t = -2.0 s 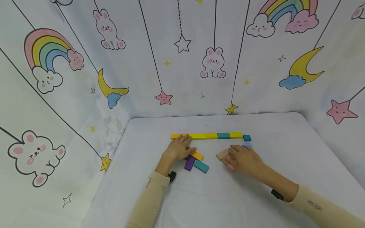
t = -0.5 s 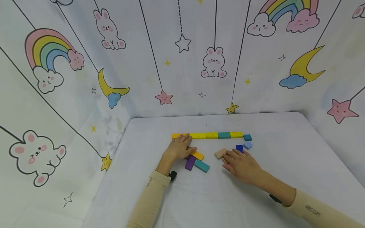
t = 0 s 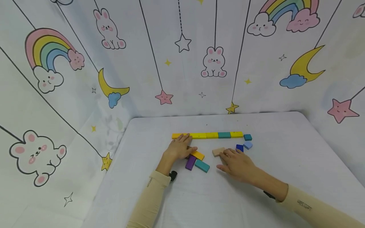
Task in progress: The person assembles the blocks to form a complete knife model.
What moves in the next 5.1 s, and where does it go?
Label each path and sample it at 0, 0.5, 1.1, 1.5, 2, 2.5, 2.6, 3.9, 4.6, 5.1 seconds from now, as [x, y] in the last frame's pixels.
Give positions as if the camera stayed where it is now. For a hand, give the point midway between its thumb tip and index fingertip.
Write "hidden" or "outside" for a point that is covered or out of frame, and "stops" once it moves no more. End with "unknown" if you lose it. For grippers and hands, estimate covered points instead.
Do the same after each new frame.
natural wood rectangular block: [218, 152] [217, 150] [214, 149] [213, 148] [212, 146] [210, 145] [210, 145] [207, 144] [205, 143] [204, 142]
right hand: [221, 162] [217, 162] [214, 160] [213, 159] [211, 157] [209, 156] [208, 156] [206, 155] [203, 153] [202, 152]

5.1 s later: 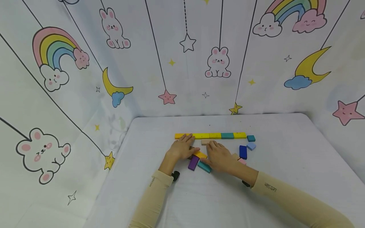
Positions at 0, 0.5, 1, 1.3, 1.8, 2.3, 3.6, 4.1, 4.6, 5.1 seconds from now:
dark blue rectangular block: [243, 152] [243, 152] [243, 152] [243, 152] [243, 152] [243, 152] [243, 151] [239, 149] stops
right hand: [205, 153] [204, 152] [204, 152] [204, 151] [207, 150] [220, 155] [241, 160] [237, 157] [233, 157] [232, 155]

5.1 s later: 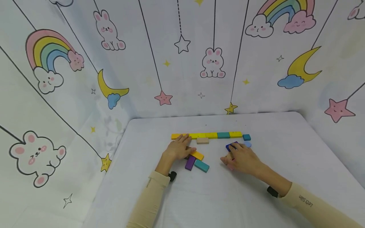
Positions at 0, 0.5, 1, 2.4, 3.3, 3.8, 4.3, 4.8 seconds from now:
dark blue rectangular block: [232, 146] [231, 146] [228, 146] [222, 144] [219, 143] [217, 142] [216, 141] [214, 140]
right hand: [228, 154] [227, 153] [224, 154] [218, 152] [215, 150] [213, 149] stops

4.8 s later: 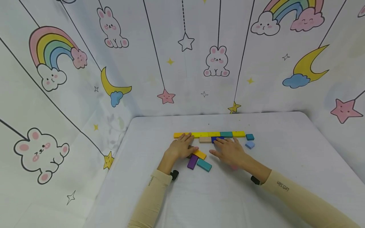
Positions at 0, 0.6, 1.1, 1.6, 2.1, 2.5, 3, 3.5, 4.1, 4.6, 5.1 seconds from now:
natural wood rectangular block: hidden hidden hidden hidden [230, 160] [231, 158] [231, 157] [231, 156] [231, 154] [231, 153] [231, 151]
right hand: [214, 147] [213, 147] [213, 148] [221, 153] [228, 161] [231, 165] [231, 166] [230, 166] [229, 163] [229, 162] [228, 160]

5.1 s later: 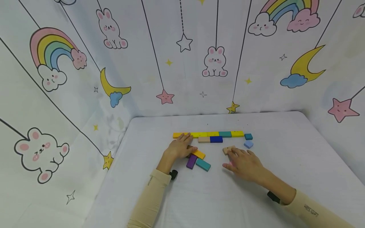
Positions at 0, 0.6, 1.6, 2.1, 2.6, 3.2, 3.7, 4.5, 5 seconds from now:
natural wood rectangular block: [229, 150] [229, 148] [229, 145] [229, 143] [229, 141] stops
right hand: [227, 160] [227, 158] [226, 154] [226, 151] [225, 149] [224, 147] [223, 147] [224, 146] [232, 150]

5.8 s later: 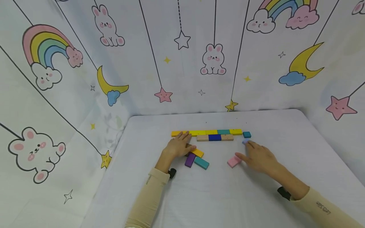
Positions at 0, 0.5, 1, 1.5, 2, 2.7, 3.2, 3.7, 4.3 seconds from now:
small light blue block: [246, 142] [245, 142] [243, 140] [241, 139] [239, 138] stops
right hand: [243, 151] [243, 150] [241, 150] [238, 149] [236, 147] [234, 146] unknown

